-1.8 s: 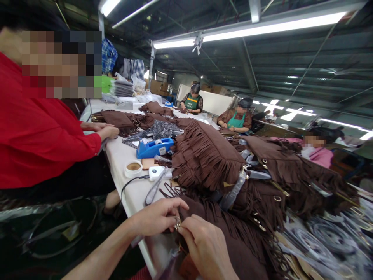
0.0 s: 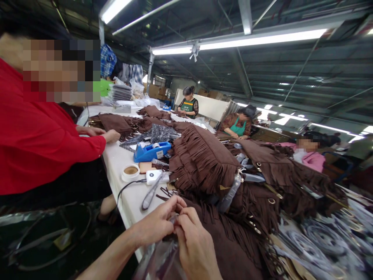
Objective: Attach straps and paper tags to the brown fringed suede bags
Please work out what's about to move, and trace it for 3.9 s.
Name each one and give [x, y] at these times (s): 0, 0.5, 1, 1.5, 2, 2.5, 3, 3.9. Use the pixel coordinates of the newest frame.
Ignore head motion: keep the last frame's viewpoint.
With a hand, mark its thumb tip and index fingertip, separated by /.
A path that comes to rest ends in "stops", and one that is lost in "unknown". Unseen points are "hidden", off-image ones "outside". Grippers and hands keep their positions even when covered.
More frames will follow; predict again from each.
brown paper tag with string: hidden [185, 268] [178, 258] [180, 261] [181, 264] [182, 266] [183, 272] [173, 227]
left hand: [171, 234]/[185, 215] [173, 230]/[178, 230] [162, 218]/[160, 227] [173, 218]/[168, 226] [166, 232]/[169, 238] [167, 230]/[163, 238] [165, 224]/[161, 231] [162, 230]/[157, 240]
right hand: [183, 225]/[177, 232] [181, 222]/[179, 231] [176, 230]/[173, 231] [170, 230]/[164, 238] [172, 229]/[168, 238] [175, 231]/[171, 238] [186, 252]/[184, 241] [185, 225]/[178, 233]

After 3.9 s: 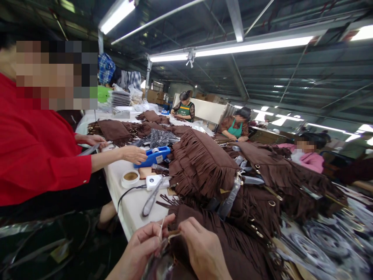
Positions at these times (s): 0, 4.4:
brown fringed suede bag: [224, 249] [187, 238]
left hand: [163, 237]/[159, 248] [174, 220]/[175, 206]

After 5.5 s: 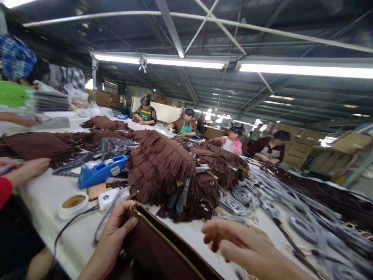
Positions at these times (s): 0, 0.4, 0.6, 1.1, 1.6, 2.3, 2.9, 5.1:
brown fringed suede bag: [160, 253] [165, 249] [172, 237] [164, 236] [152, 231] stops
left hand: [138, 215]/[136, 207] [151, 244]/[167, 233] [146, 260]/[159, 262] unknown
right hand: [219, 250]/[210, 248] [191, 233]/[196, 251] [199, 203]/[201, 217] [220, 270]/[216, 272] outside outside outside [279, 213]/[275, 223]

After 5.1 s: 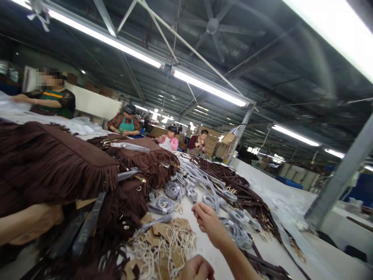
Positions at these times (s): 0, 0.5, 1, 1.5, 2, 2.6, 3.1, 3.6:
coiled plastic-wrapped strap with gold clasps: [163, 205] [160, 202] [170, 191] [111, 267] outside outside outside outside
right hand: [190, 206]/[188, 217] [160, 210]/[162, 206] [179, 197]/[187, 203] outside outside outside outside outside/[157, 278]

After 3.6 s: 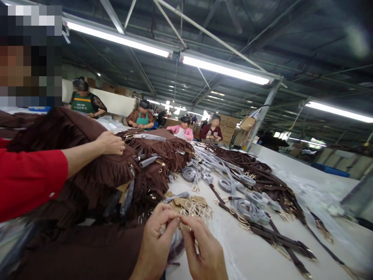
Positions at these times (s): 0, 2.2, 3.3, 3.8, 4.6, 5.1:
brown fringed suede bag: [87, 254] [124, 264] [122, 250] stops
coiled plastic-wrapped strap with gold clasps: [176, 243] outside outside outside outside outside
left hand: [177, 217]/[181, 224] [53, 259]/[61, 269] [59, 267]/[65, 257] [60, 256]/[74, 242] [48, 269]/[66, 263] [48, 271]/[66, 270]
right hand: [187, 230]/[180, 221] [113, 219]/[114, 234] [86, 255]/[84, 272] [87, 253]/[83, 269] [75, 258]/[71, 274] [77, 258]/[68, 275]

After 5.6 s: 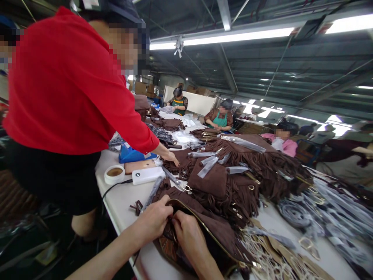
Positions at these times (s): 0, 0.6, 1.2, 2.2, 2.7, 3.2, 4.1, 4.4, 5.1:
left hand: [165, 217]/[169, 223] [165, 215]/[170, 222] [166, 211]/[171, 216] [179, 219]/[179, 215] [179, 216]/[184, 204] [177, 220]/[183, 220] [175, 222]/[176, 231] [175, 221]/[176, 231] [174, 219]/[175, 229]
right hand: [177, 218]/[170, 223] [177, 217]/[170, 222] [180, 231]/[181, 231] [184, 218]/[179, 219] [175, 224]/[173, 226] [179, 222]/[178, 233] [183, 223]/[181, 227] [182, 223]/[178, 226] [179, 220]/[175, 218]

